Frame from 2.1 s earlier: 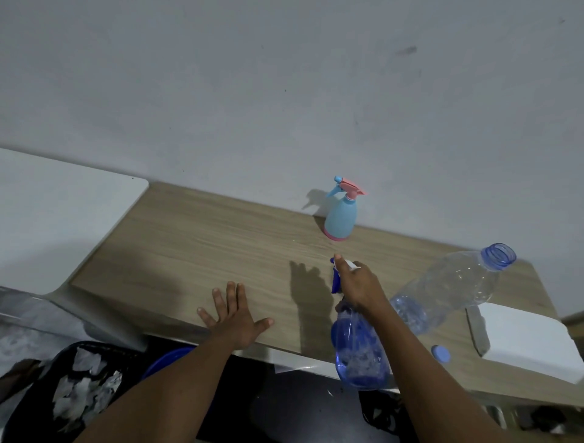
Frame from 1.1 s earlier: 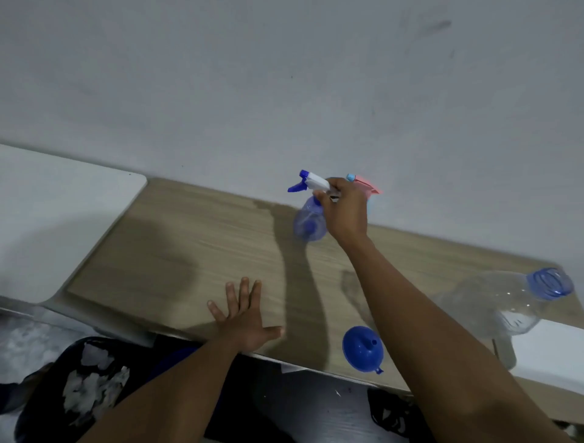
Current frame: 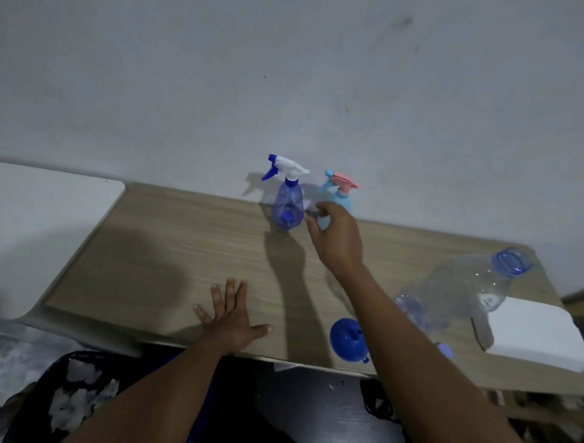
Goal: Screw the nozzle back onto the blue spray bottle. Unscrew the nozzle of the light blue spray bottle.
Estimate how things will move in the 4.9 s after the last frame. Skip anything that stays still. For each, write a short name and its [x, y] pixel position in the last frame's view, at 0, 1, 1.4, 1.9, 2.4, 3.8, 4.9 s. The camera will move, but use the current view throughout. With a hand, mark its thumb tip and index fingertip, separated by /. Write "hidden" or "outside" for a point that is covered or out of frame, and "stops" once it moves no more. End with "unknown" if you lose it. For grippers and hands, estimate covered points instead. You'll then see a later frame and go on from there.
light blue bottle with pink base: [339, 205] [339, 212] [339, 214] [321, 274] [309, 322] [304, 326] [304, 324]
pink and light blue spray nozzle: [342, 181] [345, 182] [343, 186] [329, 245] [312, 291] stops
left hand: [274, 326]/[241, 281] [340, 231]/[332, 213] [339, 210]/[330, 196] [325, 271]/[312, 249] [316, 321]/[303, 294] [303, 328]/[307, 299] [310, 325]/[306, 295]
right hand: [310, 217]/[317, 207] [357, 227]/[359, 220] [351, 216]/[344, 210] [335, 289]/[332, 264] [327, 335]/[326, 311] [303, 305]/[316, 292] [308, 307]/[315, 290]

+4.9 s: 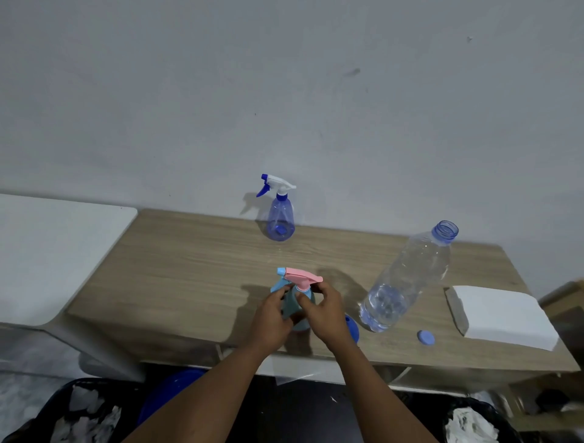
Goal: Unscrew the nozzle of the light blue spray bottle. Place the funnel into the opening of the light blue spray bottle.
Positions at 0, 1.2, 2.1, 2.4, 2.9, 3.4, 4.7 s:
pink and light blue spray nozzle: [300, 278] [299, 274] [343, 211] [331, 239] [315, 260] [320, 261] [320, 261]
blue plastic funnel: [351, 329] [351, 329] [351, 329] [351, 329] [351, 329] [351, 329] [334, 305]
right hand: [298, 293]/[302, 278] [296, 289]/[300, 278] [336, 228]/[333, 233] [326, 244]/[331, 253] [316, 264]/[324, 266] [328, 305]/[340, 291] [324, 312]/[344, 293]

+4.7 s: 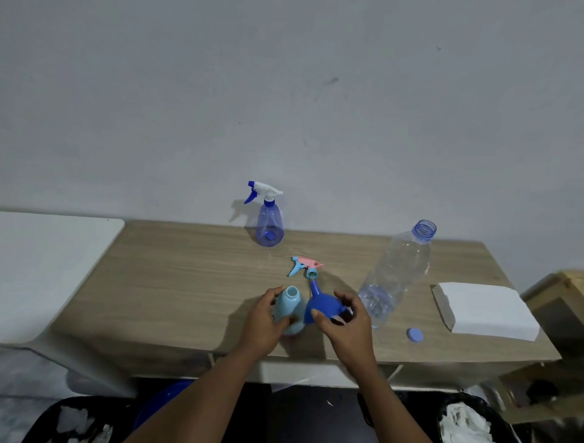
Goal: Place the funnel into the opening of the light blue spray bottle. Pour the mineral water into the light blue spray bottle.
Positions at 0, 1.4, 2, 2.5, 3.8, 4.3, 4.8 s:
light blue bottle with pink base: [290, 310] [292, 314] [292, 314] [294, 321] stops
blue plastic funnel: [323, 307] [292, 281] stops
large clear plastic water bottle: [396, 273] [396, 273] [403, 285] [359, 320] [402, 320] [385, 331] [383, 281]
left hand: [294, 318]/[288, 291] [295, 319]/[284, 292] [305, 322]/[275, 282] [306, 303]/[279, 270] stops
right hand: [314, 314]/[332, 295] [381, 283]/[427, 270] [395, 277]/[435, 255] [335, 307]/[347, 257] [350, 310]/[344, 267] [349, 309]/[350, 263] [377, 271]/[406, 241]

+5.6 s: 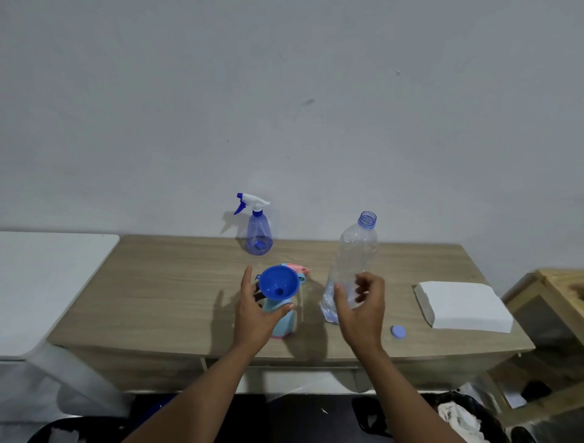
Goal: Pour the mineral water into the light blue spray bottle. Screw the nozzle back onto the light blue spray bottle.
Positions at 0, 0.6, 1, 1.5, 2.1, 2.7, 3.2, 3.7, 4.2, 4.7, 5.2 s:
pink and light blue spray nozzle: [298, 270] [298, 270] [298, 270] [298, 270] [298, 270] [298, 270] [298, 270] [291, 267] [285, 223] [296, 225] [275, 279]
blue plastic funnel: [278, 282] [281, 281] [283, 277] [309, 304] [309, 328] [313, 323] stops
left hand: [293, 307]/[249, 268] [282, 308]/[275, 297] [285, 306]/[274, 295] [284, 310]/[274, 293] [284, 308]/[272, 292] [285, 309]/[273, 295] [285, 309]/[275, 294] [285, 308]/[273, 291] [282, 308]/[271, 293] [286, 307]/[273, 293] [281, 312]/[272, 295]
right hand: [334, 288]/[354, 275] [266, 301]/[292, 258] [269, 294]/[301, 253] [296, 325]/[325, 285] [299, 349]/[316, 316] [392, 334]/[395, 320] [319, 320]/[316, 317] [293, 273]/[299, 270] [290, 236]/[301, 223] [291, 243]/[296, 236] [272, 293]/[280, 281]

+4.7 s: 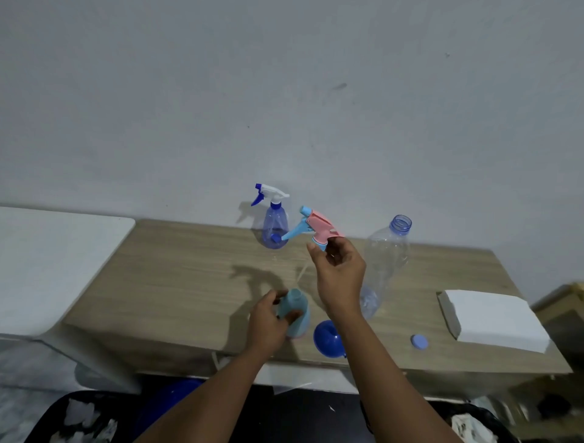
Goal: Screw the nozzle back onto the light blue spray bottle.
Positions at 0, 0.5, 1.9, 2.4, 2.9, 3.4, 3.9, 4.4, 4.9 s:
pink and light blue spray nozzle: [319, 226] [293, 280] [295, 282] [301, 284] stops
left hand: [302, 310]/[289, 293] [296, 314]/[288, 295] [294, 314]/[288, 292] [290, 320]/[290, 298] [293, 315]/[289, 300] [295, 313]/[289, 296] [289, 315]/[287, 298] [294, 313]/[291, 294] [295, 311]/[290, 290]
right hand: [313, 245]/[319, 238] [289, 294]/[298, 283] [291, 297]/[294, 286] [292, 306]/[301, 291] [289, 301]/[300, 289] [293, 298]/[296, 285] [287, 294]/[298, 289] [286, 294]/[298, 285] [289, 293]/[291, 287]

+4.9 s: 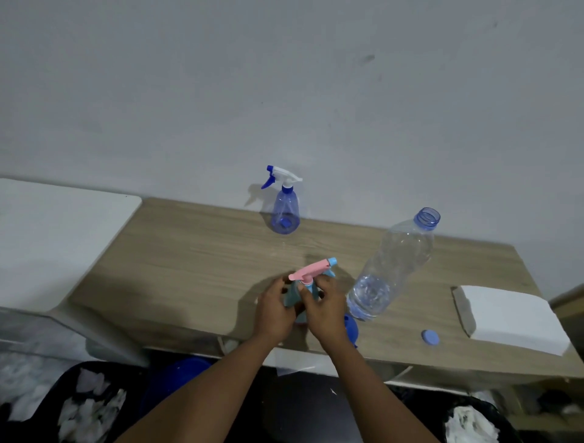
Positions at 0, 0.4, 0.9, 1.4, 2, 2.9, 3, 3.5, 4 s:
light blue bottle with pink base: [296, 301] [296, 300] [295, 305] [307, 335] [340, 367] [315, 218] stops
pink and light blue spray nozzle: [312, 271] [313, 271] [311, 271] [324, 267] [350, 293] [317, 186] stops
left hand: [304, 302]/[300, 281] [303, 301]/[301, 279] [301, 318]/[293, 295] [267, 329]/[236, 294] [269, 330]/[237, 295] [277, 328]/[238, 284] stops
right hand: [300, 283]/[302, 278] [296, 281]/[303, 279] [294, 281]/[320, 262] [316, 255]/[305, 279] [341, 279]/[333, 298] [321, 191]/[322, 195] [321, 192]/[321, 193] [321, 190]/[320, 184] [315, 271]/[313, 258]

